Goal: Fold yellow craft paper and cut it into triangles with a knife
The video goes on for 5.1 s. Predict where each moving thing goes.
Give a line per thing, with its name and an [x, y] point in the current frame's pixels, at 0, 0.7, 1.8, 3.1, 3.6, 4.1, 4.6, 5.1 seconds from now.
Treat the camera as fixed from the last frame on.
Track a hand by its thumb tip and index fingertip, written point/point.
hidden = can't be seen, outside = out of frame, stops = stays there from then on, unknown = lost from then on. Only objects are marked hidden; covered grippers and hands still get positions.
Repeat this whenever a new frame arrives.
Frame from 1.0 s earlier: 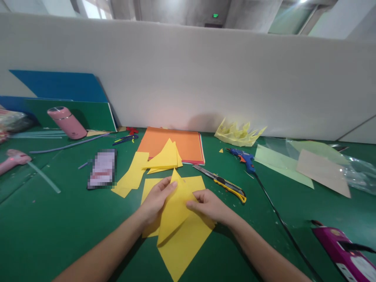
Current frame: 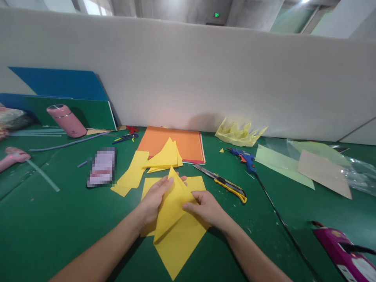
yellow craft paper sheet: [176, 221] [177, 220] [178, 212] [178, 223] stops
left hand: [176, 178]/[181, 177] [183, 186]/[180, 186] [183, 193]/[183, 191] [167, 172]/[166, 174] [167, 172]/[166, 174] [166, 172]/[163, 173] [163, 170]/[163, 171] [163, 169]/[160, 171]
right hand: [180, 207]/[183, 208] [181, 205]/[192, 206] [188, 191]/[192, 200] [184, 202]/[173, 205] [185, 202]/[173, 196] [187, 201]/[176, 187] [187, 202]/[175, 186] [188, 201]/[179, 182]

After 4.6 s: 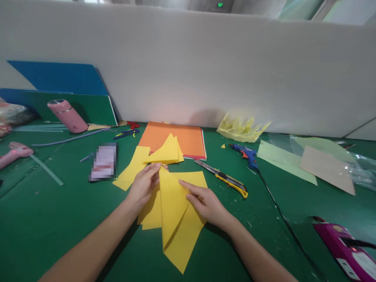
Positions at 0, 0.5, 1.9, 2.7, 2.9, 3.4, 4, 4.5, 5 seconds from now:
yellow craft paper sheet: [179, 216] [179, 216] [185, 214] [186, 211] stops
left hand: [164, 164]/[163, 166] [164, 164]/[161, 165] [167, 171]/[159, 170] [164, 174]/[166, 174] [168, 179]/[173, 185] [179, 197]/[176, 187] [183, 202]/[180, 187] [184, 205]/[181, 187] [183, 205]/[181, 186]
right hand: [187, 196]/[176, 181] [188, 195]/[179, 176] [191, 192]/[180, 181] [193, 189]/[187, 183] [193, 189]/[189, 181] [193, 189]/[189, 182] [194, 188]/[190, 185] [194, 188]/[191, 189] [193, 188]/[192, 191]

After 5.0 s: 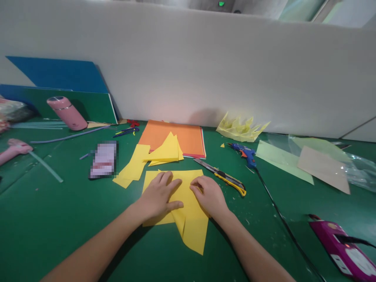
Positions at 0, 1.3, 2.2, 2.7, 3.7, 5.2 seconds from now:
yellow craft paper sheet: [186, 208] [186, 210] [185, 210] [187, 209] [185, 210] [186, 200]
left hand: [183, 203]/[181, 184] [184, 202]/[182, 181] [166, 187]/[165, 191] [180, 241]/[176, 241] [172, 179]/[172, 176] [155, 181]/[166, 185]
right hand: [193, 186]/[192, 189] [188, 192]/[180, 194] [186, 196]/[176, 194] [186, 196]/[177, 195] [185, 195]/[176, 195] [195, 187]/[197, 185]

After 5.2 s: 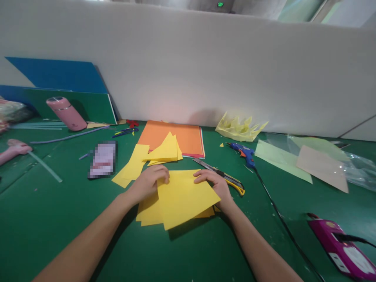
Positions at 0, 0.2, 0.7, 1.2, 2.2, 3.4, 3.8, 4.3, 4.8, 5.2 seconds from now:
yellow craft paper sheet: [185, 199] [182, 202] [179, 201] [178, 201] [178, 190] stops
left hand: [154, 181]/[165, 185] [153, 183]/[167, 189] [162, 180]/[169, 184] [162, 178]/[169, 182] [174, 187]/[175, 179] [176, 192]/[175, 191] stops
right hand: [194, 186]/[196, 184] [198, 185]/[191, 191] [205, 195]/[190, 197] [204, 199]/[188, 201] [190, 188]/[200, 194] [197, 191]/[197, 193] [198, 191]/[196, 193] [198, 192]/[197, 194] [189, 196]/[190, 199] [178, 198]/[178, 203]

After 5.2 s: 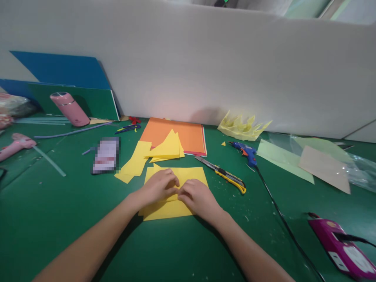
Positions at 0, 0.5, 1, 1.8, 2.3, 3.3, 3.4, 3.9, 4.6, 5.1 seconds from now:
left hand: [175, 189]/[176, 188] [176, 189]/[176, 188] [175, 187]/[175, 188] [173, 186]/[176, 188] [174, 184]/[175, 188] [174, 184]/[176, 188] [174, 184]/[176, 188] [175, 191]/[180, 187] [178, 198]/[180, 187] [174, 201]/[181, 188]
right hand: [179, 195]/[180, 199] [191, 187]/[189, 193] [180, 203]/[177, 201] [164, 215]/[159, 208] [171, 208]/[165, 201] [165, 217]/[157, 209] [163, 217]/[156, 210] [195, 195]/[188, 192] [184, 208]/[178, 202] [191, 204]/[184, 205]

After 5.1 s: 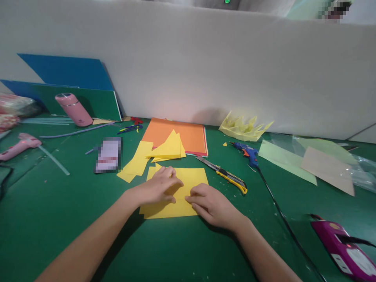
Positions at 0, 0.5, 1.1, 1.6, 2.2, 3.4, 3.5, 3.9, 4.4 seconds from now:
yellow craft paper sheet: [181, 188] [181, 188] [183, 186] [183, 187] [183, 185] [182, 180] stops
yellow utility knife: [227, 176] [227, 176] [224, 174] [216, 178] [218, 186] [217, 182] [217, 181] [222, 185] [222, 186]
left hand: [175, 201]/[182, 188] [175, 199]/[182, 190] [174, 199]/[180, 193] [173, 200]/[183, 195] [175, 199]/[182, 190] [175, 192]/[181, 181] [175, 192]/[182, 180] [175, 192]/[182, 180] [171, 187]/[182, 180]
right hand: [192, 203]/[185, 204] [205, 195]/[197, 197] [222, 176]/[215, 166] [221, 179]/[209, 173] [210, 186]/[202, 184] [216, 180]/[203, 180] [216, 180]/[203, 180] [217, 183]/[205, 183] [216, 185]/[204, 184]

